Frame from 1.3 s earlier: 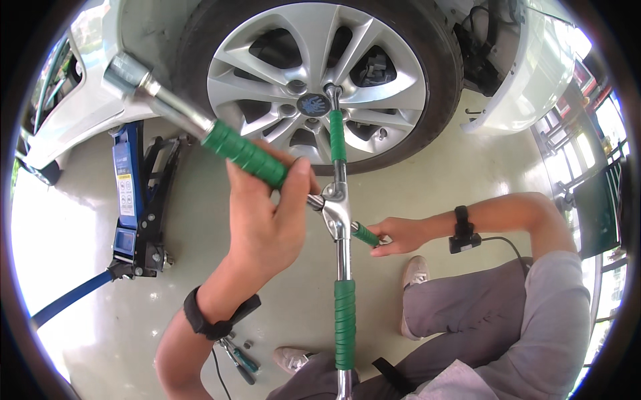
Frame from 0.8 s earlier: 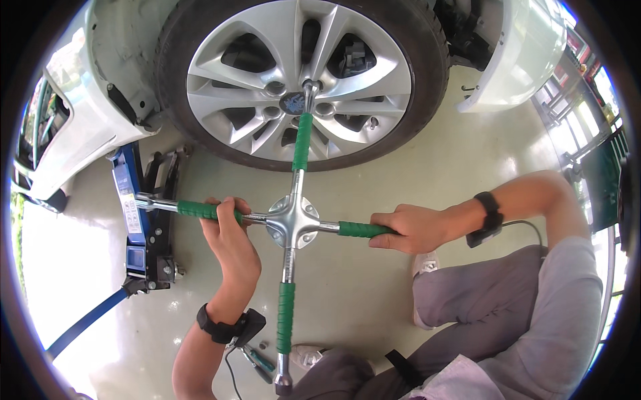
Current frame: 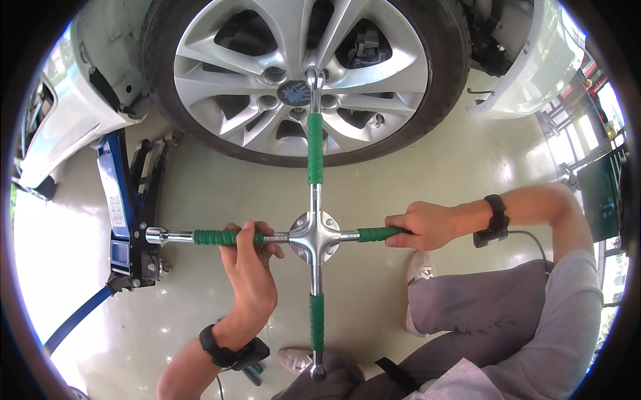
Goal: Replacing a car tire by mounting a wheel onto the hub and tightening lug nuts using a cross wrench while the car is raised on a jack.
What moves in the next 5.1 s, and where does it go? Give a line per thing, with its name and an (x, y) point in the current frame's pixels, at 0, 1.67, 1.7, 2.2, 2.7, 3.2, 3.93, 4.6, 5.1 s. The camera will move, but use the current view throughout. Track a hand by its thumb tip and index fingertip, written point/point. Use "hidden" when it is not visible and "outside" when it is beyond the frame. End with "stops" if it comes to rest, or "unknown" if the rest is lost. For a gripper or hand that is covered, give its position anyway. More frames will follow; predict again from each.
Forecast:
cross wrench with green grips: (316, 237) (330, 232) (331, 233) (316, 232) (323, 220) (317, 219) (324, 220) (317, 221) (333, 219)
left hand: (246, 221)/(244, 226) (301, 223)/(305, 227) (303, 223)/(307, 227) (242, 203)/(244, 211) (379, 189)/(371, 183) (392, 219)/(403, 198) (352, 235)/(371, 186) (218, 233)/(175, 192) (362, 225)/(392, 170)
right hand: (387, 245)/(398, 240) (447, 259)/(474, 231) (447, 259)/(475, 232) (406, 254)/(414, 241) (345, 224)/(334, 221) (482, 208)/(476, 191) (437, 218)/(433, 211) (354, 235)/(347, 227) (519, 190)/(522, 159)

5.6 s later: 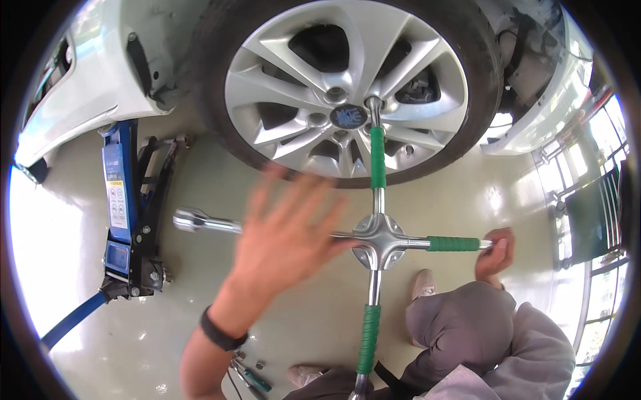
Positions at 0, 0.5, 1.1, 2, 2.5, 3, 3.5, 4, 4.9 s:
cross wrench with green grips: (379, 241) (376, 243) (368, 244) (376, 242) (369, 242) (362, 247) (346, 250) (372, 244) (370, 229)
left hand: (351, 241)/(347, 193) (406, 263)/(437, 225) (334, 280)/(308, 226) (338, 258)/(348, 234) (282, 232)/(305, 222) (273, 238)/(299, 229) (256, 236)/(282, 227) (424, 245)/(416, 221) (330, 267)/(330, 255)
right hand: (499, 240)/(489, 237) (356, 259)/(346, 255) (487, 251)/(481, 240) (557, 242)/(566, 192) (496, 143)/(508, 124) (471, 93)/(491, 62) (466, 64)/(487, 19) (432, 17)/outside (455, 29)/outside

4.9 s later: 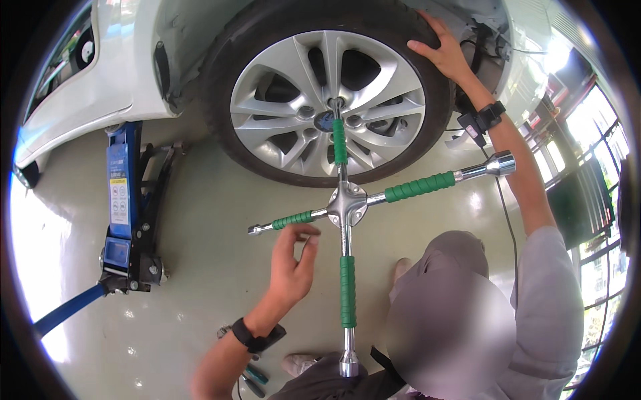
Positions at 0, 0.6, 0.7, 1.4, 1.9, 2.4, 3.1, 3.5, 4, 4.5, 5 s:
cross wrench with green grips: (347, 205) (355, 203) (353, 205) (345, 214) (350, 210) (348, 214) (352, 208) (344, 230) (340, 220) stops
left hand: (316, 239)/(315, 229) (262, 213)/(283, 206) (256, 212)/(275, 206) (431, 199)/(428, 166) (297, 237)/(304, 223) (401, 205)/(406, 178) (303, 230)/(287, 193) (365, 224)/(334, 160) (368, 173)/(367, 171) (405, 169)/(380, 167) (404, 184)/(380, 174)
right hand: (411, 45)/(418, 12) (427, 65)/(439, 40) (438, 84)/(442, 60) (306, 249)/(302, 246) (507, 180)/(499, 175) (345, 238)/(339, 222) (425, 219)/(420, 211) (334, 255)/(321, 239) (312, 256)/(305, 240) (300, 253)/(293, 246) (307, 256)/(301, 248)

